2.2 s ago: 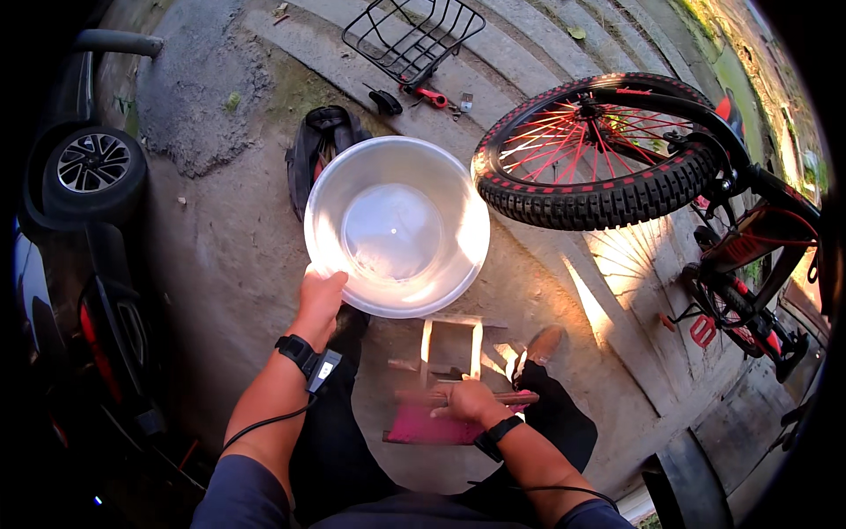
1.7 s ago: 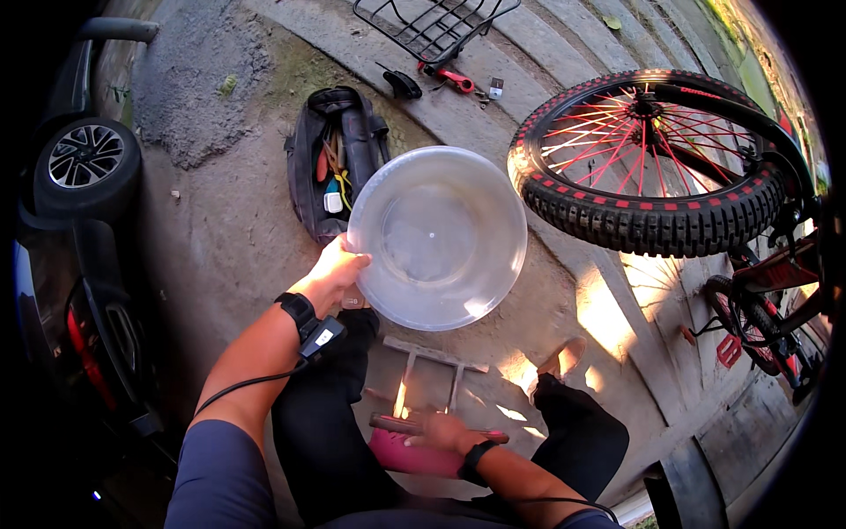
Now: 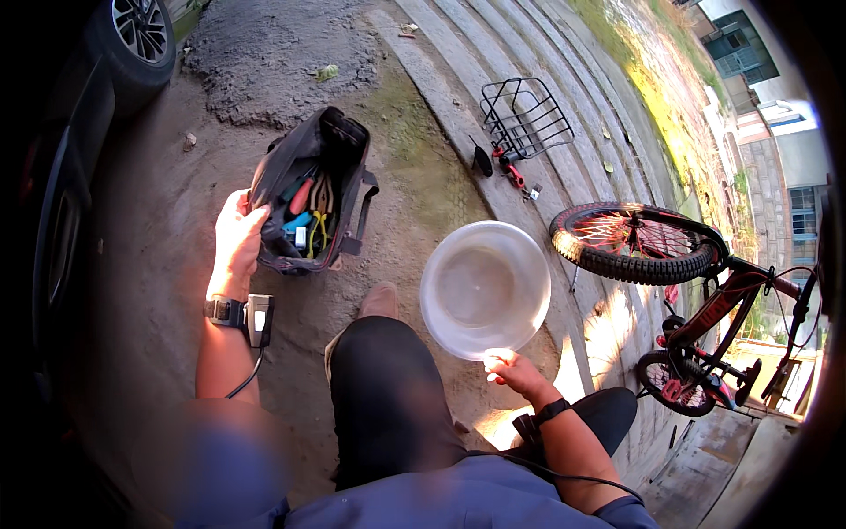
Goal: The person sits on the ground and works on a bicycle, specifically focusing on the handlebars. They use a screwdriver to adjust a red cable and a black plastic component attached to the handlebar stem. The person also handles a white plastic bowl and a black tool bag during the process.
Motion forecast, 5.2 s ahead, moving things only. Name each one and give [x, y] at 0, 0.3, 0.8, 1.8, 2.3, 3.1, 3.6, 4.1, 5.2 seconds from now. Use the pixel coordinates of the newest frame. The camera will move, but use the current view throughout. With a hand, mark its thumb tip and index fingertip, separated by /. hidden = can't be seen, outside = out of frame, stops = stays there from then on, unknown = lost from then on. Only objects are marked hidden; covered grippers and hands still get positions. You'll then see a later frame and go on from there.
white plastic bowl: [485, 290] [483, 296] [494, 304] [453, 269] [416, 235] stops
black tool bag: [311, 192] [283, 216] [293, 221] stops
black wire bicycle basket: [525, 119] [525, 119] [525, 119] [525, 119] [525, 119] [538, 114] [554, 122] stops
small red ring: [498, 153] [498, 153] [498, 153] [498, 153] [498, 153] [498, 153] [498, 153] [498, 153] [516, 141]
left hand: [265, 207]/[263, 191] [243, 242]/[237, 231] [261, 216]/[247, 189] [453, 166]/[444, 145] [420, 139]/[418, 124] [404, 130]/[403, 120] [399, 127]/[397, 120] [404, 127]/[400, 120] [396, 127]/[395, 122]
right hand: [487, 364]/[484, 357] [486, 359]/[487, 351] [497, 327]/[500, 317] [495, 313]/[492, 309] [490, 223]/[498, 227] [532, 144]/[524, 143] [532, 141]/[528, 151] [502, 143]/[503, 141] [506, 150]/[507, 152]

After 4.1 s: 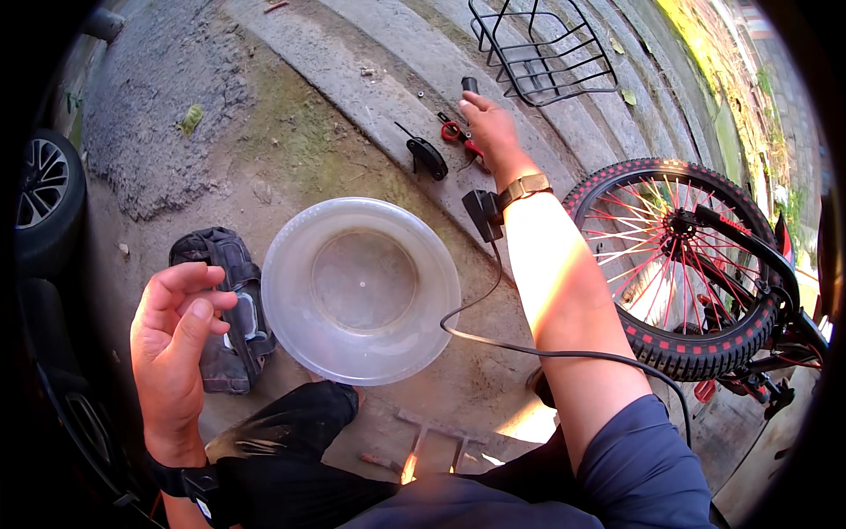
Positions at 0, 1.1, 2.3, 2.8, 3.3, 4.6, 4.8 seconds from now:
red quick-release clamp: [475, 151] hidden [498, 173] [503, 170] [367, 292] [380, 304] [380, 304]
small red ring: [451, 131] [470, 116] [375, 293] [375, 293] hidden hidden hidden
black hex key: hidden [454, 152] [378, 277] stops
left hand: [203, 299]/[204, 268] [195, 305]/[200, 276] [195, 312]/[197, 283] [198, 315]/[199, 285] stops
right hand: [459, 104]/[464, 95] [462, 124]/[466, 125] [495, 169]/[536, 161] [491, 175]/[510, 169] [371, 293]/[371, 279] [494, 181]/[502, 175] [486, 187]/[496, 181]

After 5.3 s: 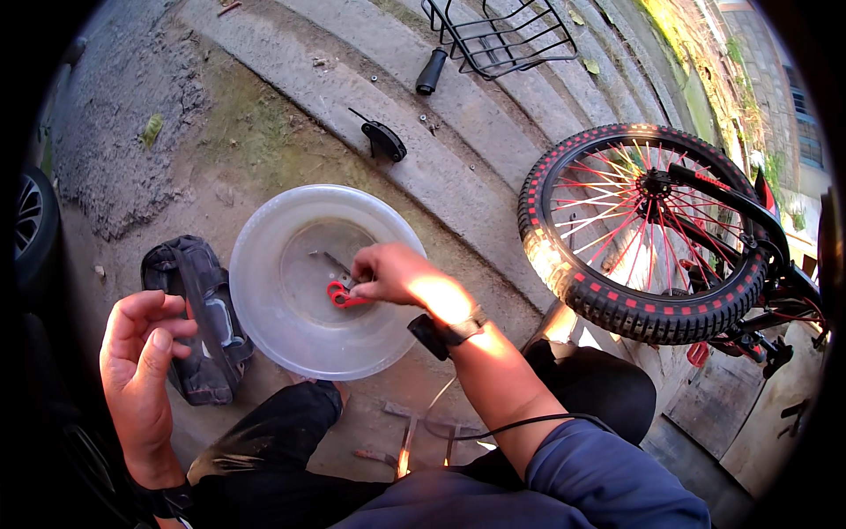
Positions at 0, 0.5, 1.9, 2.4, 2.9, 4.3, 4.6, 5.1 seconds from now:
left hand: [164, 327]/[160, 295] [164, 330]/[163, 298] [180, 332]/[171, 298] [179, 335]/[170, 300] [184, 340]/[172, 301] stops
right hand: [356, 280]/[362, 267] [472, 161]/[480, 163] [441, 133]/[441, 129] [435, 137]/[435, 135] [436, 135]/[438, 132] [402, 154]/[403, 151] [445, 137]/[454, 138] [425, 124]/[429, 117]

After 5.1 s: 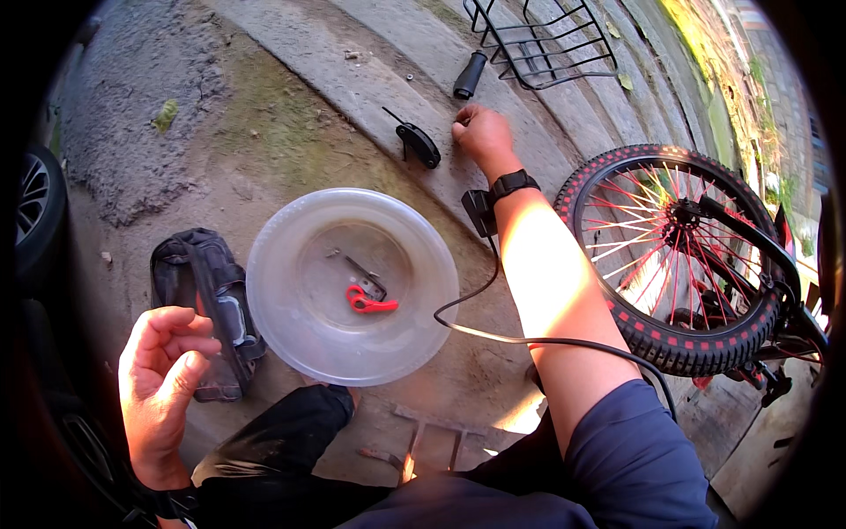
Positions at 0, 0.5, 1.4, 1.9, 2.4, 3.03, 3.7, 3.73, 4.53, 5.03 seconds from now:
black handlebar grip: [469, 75] [469, 75] [469, 75] [469, 75] [470, 75] [376, 287] [388, 293] stops
left hand: [207, 358]/[190, 313] [201, 357]/[187, 315] [199, 348]/[188, 312] [197, 348]/[187, 313] [201, 358]/[191, 318] [241, 457]/[222, 415] [402, 470]/[395, 448] [412, 478]/[405, 457] outside/[622, 523] [638, 475]/[645, 462]
right hand: [457, 127]/[461, 120] [458, 91]/[459, 96] [407, 83]/[414, 79] [473, 64]/[477, 69] [462, 75]/[472, 91] [377, 285]/[393, 266] [629, 466]/[639, 418] [637, 475]/[648, 431] [667, 508]/[676, 487] [480, 431]/[476, 409]

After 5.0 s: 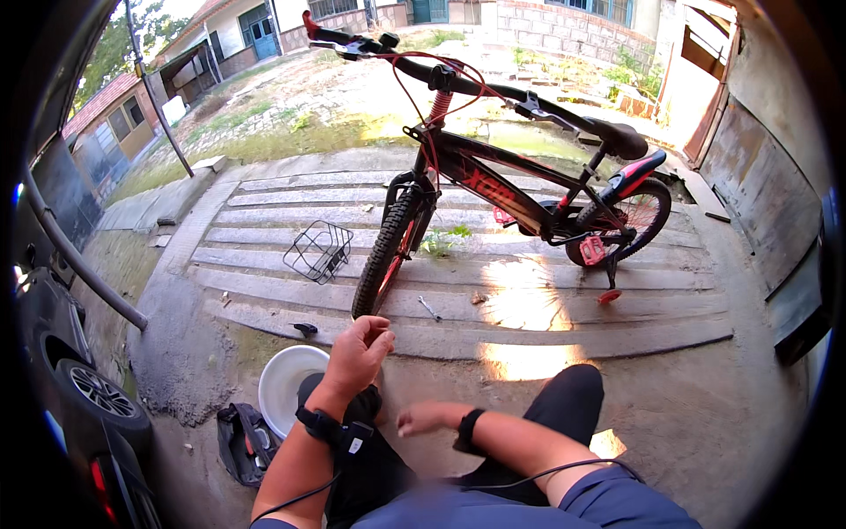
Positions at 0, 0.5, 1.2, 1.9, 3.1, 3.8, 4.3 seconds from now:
left hand: [389, 335]/[389, 327] [476, 342]/[475, 332] [458, 299]/[455, 291] [444, 300]/[439, 295] [450, 326]/[447, 318] stops
right hand: [404, 435]/[403, 428] [437, 490]/[434, 491] [469, 450]/[470, 449] [504, 297]/[504, 311] [457, 318]/[457, 309] stops

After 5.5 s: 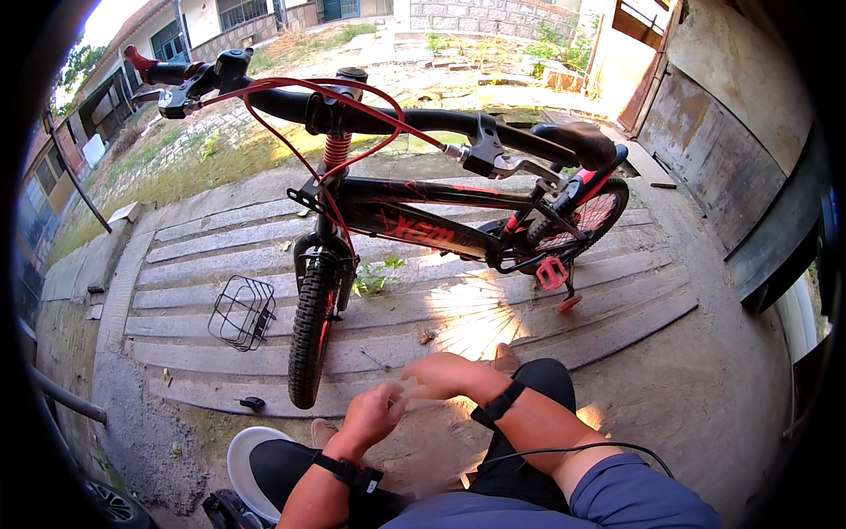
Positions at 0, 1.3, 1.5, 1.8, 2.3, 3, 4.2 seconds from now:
left hand: [405, 401]/[398, 392] [404, 401]/[397, 391] [404, 401]/[398, 391] [405, 401]/[398, 392] [407, 401]/[398, 392] [407, 400]/[399, 392] [436, 239]/[439, 220]

